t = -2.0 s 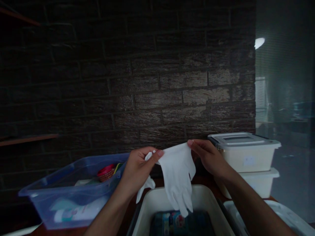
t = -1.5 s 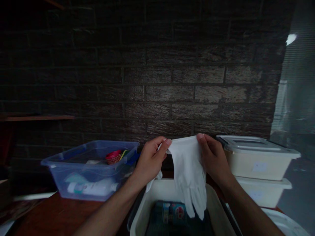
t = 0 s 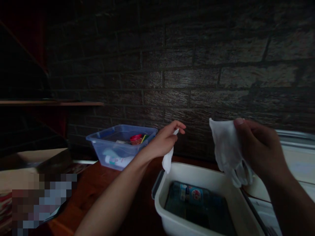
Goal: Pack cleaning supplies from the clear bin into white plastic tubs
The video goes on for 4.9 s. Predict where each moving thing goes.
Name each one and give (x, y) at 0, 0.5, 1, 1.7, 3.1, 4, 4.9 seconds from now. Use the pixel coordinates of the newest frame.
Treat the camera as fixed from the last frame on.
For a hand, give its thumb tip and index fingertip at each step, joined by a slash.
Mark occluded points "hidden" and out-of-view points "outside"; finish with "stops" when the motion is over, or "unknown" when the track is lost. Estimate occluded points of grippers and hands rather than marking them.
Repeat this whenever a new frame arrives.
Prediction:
white glove: (229, 148) (228, 150) (232, 149) (209, 150) (200, 149) (198, 140) (204, 141)
white glove: (168, 156) (149, 157) (139, 157) stops
right hand: (235, 121)/(235, 138) (236, 122)/(234, 139) (239, 120)/(235, 137) (222, 125)/(218, 138) (219, 125)/(214, 143) (211, 128)/(213, 147) (213, 126)/(205, 136)

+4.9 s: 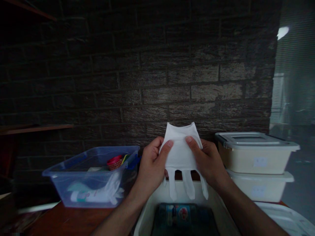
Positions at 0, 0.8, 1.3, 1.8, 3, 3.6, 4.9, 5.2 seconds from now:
white glove: (181, 155) (188, 149) (188, 149) (192, 156) (188, 180) (162, 156) (159, 162) (163, 167)
left hand: (174, 143)/(175, 147) (172, 142)/(171, 160) (175, 144)/(174, 151) (179, 144)/(185, 148) (178, 150)/(178, 154) (152, 132)/(152, 134) (158, 137)/(153, 146) (170, 150)/(167, 155)
right hand: (186, 139)/(183, 150) (197, 133)/(192, 146) (199, 132)/(193, 145) (192, 137)/(189, 155) (182, 161)/(184, 166) (195, 149)/(202, 160) (194, 153)/(200, 168) (192, 151)/(196, 160)

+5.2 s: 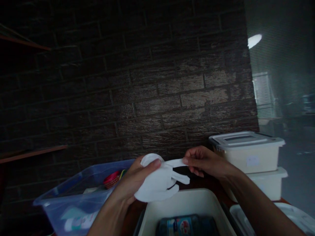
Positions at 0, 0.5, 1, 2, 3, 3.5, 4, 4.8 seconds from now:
white glove: (157, 180) (160, 178) (157, 173) (155, 169) (156, 167) (174, 193) (184, 189) (179, 192)
left hand: (162, 161)/(161, 166) (169, 165)/(165, 165) (162, 160)/(160, 159) (160, 157)/(157, 155) (158, 155)/(156, 153) (184, 182)/(178, 179) (175, 167)/(174, 172) (177, 166)/(175, 175)
right hand: (183, 160)/(190, 168) (184, 164)/(191, 174) (189, 160)/(198, 172) (192, 162)/(200, 174) (191, 172)/(196, 178) (193, 178)/(184, 163) (196, 187)/(197, 187) (185, 187)/(184, 185)

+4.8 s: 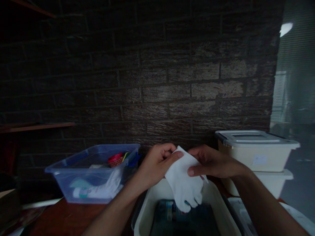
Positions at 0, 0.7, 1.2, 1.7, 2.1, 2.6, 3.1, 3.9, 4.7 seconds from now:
white glove: (184, 178) (177, 167) (175, 169) (174, 177) (180, 182) (188, 171) (183, 169) (178, 173) (186, 174)
left hand: (184, 154)/(181, 162) (171, 141)/(169, 149) (170, 142)/(169, 150) (180, 152)/(177, 161) (183, 157)/(180, 161) (184, 158)/(181, 152) (179, 145)/(177, 147) (182, 152)/(181, 166) (181, 151)/(182, 164)
right hand: (191, 175)/(189, 173) (198, 190)/(194, 182) (198, 196)/(195, 188) (201, 206)/(182, 192) (192, 187)/(190, 188) (190, 150)/(188, 160) (190, 144)/(188, 153) (180, 166)/(178, 169) (188, 147)/(189, 159)

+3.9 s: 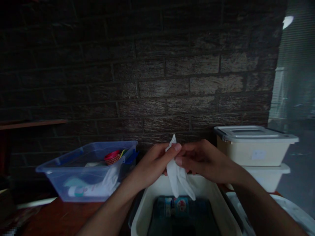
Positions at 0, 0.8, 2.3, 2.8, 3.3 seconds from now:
white glove: (176, 170) (185, 171) (181, 164) (183, 176) (187, 199)
left hand: (180, 148)/(180, 163) (179, 147)/(180, 161) (172, 142)/(170, 148) (167, 157)/(161, 165) (173, 184)/(172, 187)
right hand: (179, 163)/(176, 166) (187, 143)/(188, 155) (186, 161)/(183, 162) (191, 169)/(189, 166) (192, 187)/(193, 188)

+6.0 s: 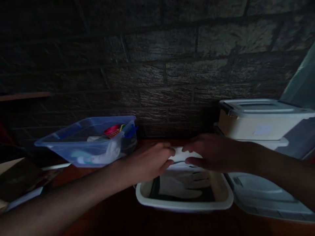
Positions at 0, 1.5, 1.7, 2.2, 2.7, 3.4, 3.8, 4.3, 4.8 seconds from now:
white glove: (113, 148) (113, 148) (113, 148) (113, 148) (113, 148) (113, 148) (113, 145) (165, 151) (171, 132)
right hand: (190, 160)/(187, 158) (184, 141)/(183, 143) (184, 140)/(184, 143) (185, 138)/(185, 142) (192, 130)/(192, 134) (103, 139)/(108, 136) (111, 121)/(115, 127) (169, 116)/(167, 108) (189, 119)/(191, 134)

